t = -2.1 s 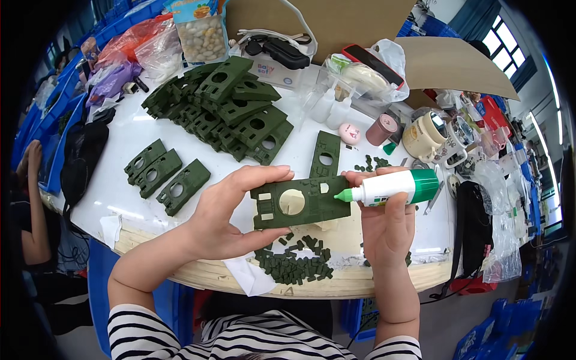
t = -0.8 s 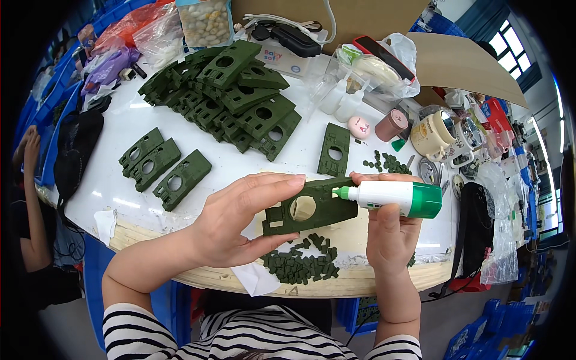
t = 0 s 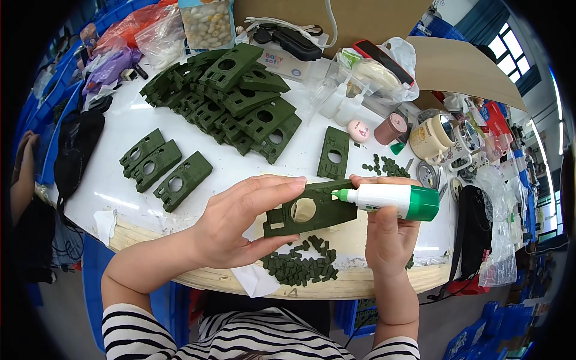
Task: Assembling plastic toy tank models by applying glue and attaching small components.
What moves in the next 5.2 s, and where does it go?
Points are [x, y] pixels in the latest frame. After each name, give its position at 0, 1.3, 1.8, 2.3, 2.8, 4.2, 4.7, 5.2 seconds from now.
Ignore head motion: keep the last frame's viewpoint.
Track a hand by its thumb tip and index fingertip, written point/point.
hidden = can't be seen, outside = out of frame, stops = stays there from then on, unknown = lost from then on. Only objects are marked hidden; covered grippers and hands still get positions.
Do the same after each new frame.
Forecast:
white and green glue bottle: [391, 200] [395, 197] [405, 194] [375, 207] [357, 219] [349, 223] [353, 220] [349, 225]
green plastic tank hull: [310, 208] [310, 207] [312, 213] [308, 258] [306, 263] stops
left hand: [290, 236]/[297, 184] [291, 234]/[297, 179] [290, 234]/[299, 166] [291, 260]/[323, 202] [292, 258]/[322, 206] [294, 259]/[321, 211] [293, 259]/[321, 208] [293, 258]/[324, 205]
right hand: [379, 209]/[381, 181] [392, 205]/[384, 178] [416, 207]/[393, 176] [378, 222]/[359, 190] [354, 241]/[341, 203] [336, 246]/[333, 203] [353, 242]/[336, 205] [344, 247]/[333, 207]

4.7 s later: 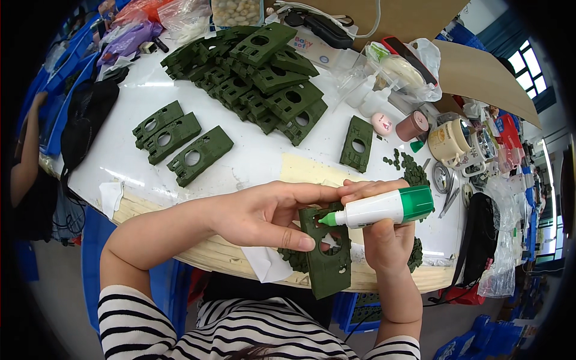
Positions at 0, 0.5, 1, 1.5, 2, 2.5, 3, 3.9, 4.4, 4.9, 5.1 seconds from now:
white and green glue bottle: [382, 208] [377, 212] [377, 212] [404, 197] [404, 198] [399, 198] [398, 198] [399, 197] [421, 189] [429, 194] [429, 194]
green plastic tank hull: [326, 251] [325, 251] [326, 251] [326, 248] [327, 247] [325, 246] [325, 246] [325, 246] [327, 250] [224, 186] [228, 188]
left hand: [316, 244]/[345, 195] [317, 243]/[348, 192] [315, 243]/[349, 192] [310, 245]/[349, 191] [309, 244]/[348, 189] [309, 245]/[348, 188] [309, 245]/[347, 188] [310, 241]/[347, 187] [310, 251]/[348, 190] [220, 207]/[199, 165] [221, 211]/[200, 164]
right hand: [383, 229]/[363, 192] [372, 234]/[361, 194] [370, 234]/[360, 194] [413, 210]/[384, 184] [409, 209]/[388, 179] [402, 210]/[384, 180] [403, 210]/[384, 181] [406, 210]/[383, 184] [445, 200]/[410, 174] [456, 204]/[421, 180] unknown

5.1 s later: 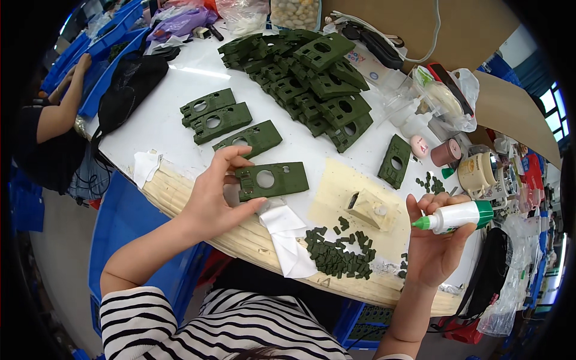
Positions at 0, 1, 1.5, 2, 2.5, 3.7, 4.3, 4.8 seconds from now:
white and green glue bottle: [456, 215] [455, 217] [457, 215] [469, 222] [447, 212] [442, 210] stops
green plastic tank hull: [272, 180] [241, 142] [241, 135] stops
green plastic tank hull: [324, 50] [324, 50] [325, 51] [362, 105] [371, 203] stops
green plastic tank hull: [251, 140] [225, 121] [221, 122] [216, 122] stops
left hand: [259, 201]/[248, 152] [233, 159]/[222, 140] [330, 72]/[304, 49] [336, 124]/[337, 92] [338, 218]/[352, 188] [340, 215]/[352, 188] unknown

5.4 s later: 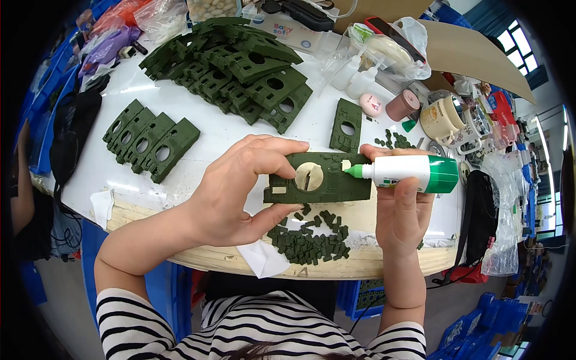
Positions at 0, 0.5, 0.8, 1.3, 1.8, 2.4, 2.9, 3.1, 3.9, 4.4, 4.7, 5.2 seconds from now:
white and green glue bottle: [406, 172] [405, 172] [406, 171] [408, 168] [419, 170] [375, 193] [375, 193] [374, 193] [377, 195] [370, 197] [370, 198] [398, 187]
green plastic tank hull: [318, 177] [317, 178] [317, 178] [318, 178] [300, 192] [305, 234] [305, 233] [306, 233] [304, 232] [305, 231] stops

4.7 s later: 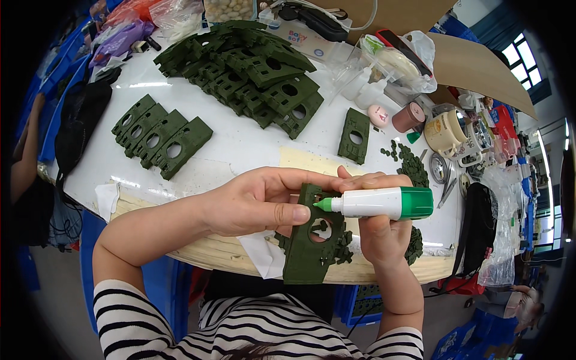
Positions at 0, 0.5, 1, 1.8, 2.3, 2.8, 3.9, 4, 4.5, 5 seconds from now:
white and green glue bottle: [379, 203] [405, 194] [403, 194] [404, 191] [403, 192] [402, 194] [415, 189] [436, 184] [403, 223] [377, 205]
green plastic tank hull: [315, 234] [313, 230] [313, 230] [313, 230] [313, 230] [312, 229] [313, 230] [311, 228] [303, 225] [311, 184]
left hand: [311, 211]/[338, 187] [310, 206]/[336, 179] [309, 206]/[336, 180] [310, 205]/[336, 180] [309, 204]/[336, 180] [309, 203]/[336, 177] [309, 202]/[335, 175] [307, 201]/[334, 171] [295, 204]/[322, 160] [282, 170]/[306, 120]
right hand: [375, 225]/[363, 179] [412, 209]/[389, 175] [403, 208]/[391, 174] [407, 204]/[390, 172] unknown

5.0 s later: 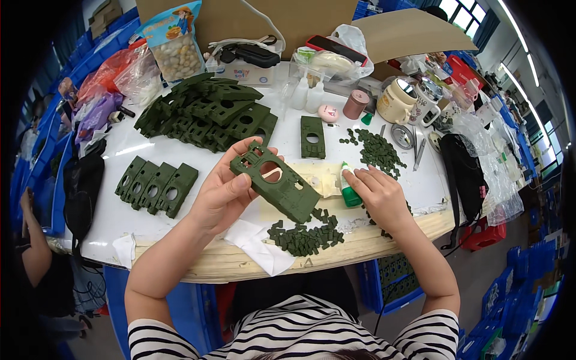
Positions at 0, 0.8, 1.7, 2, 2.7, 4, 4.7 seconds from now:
green plastic tank hull: [275, 183] [262, 175] [255, 174] [255, 169] [253, 172] [261, 184] [265, 189]
small green plastic hatch piece: hidden hidden hidden hidden [308, 155] [305, 161] [300, 167]
left hand: [247, 176]/[260, 138] [255, 198]/[255, 139] [260, 196]/[259, 149] [262, 192]/[258, 147] [267, 196]/[251, 151] [277, 208]/[263, 160] unknown
right hand: [364, 187]/[350, 171] [294, 208]/[299, 162] [373, 149]/[373, 144] [366, 117]/[366, 114] [312, 162]/[310, 148] [313, 162]/[309, 159] [306, 171]/[303, 169]

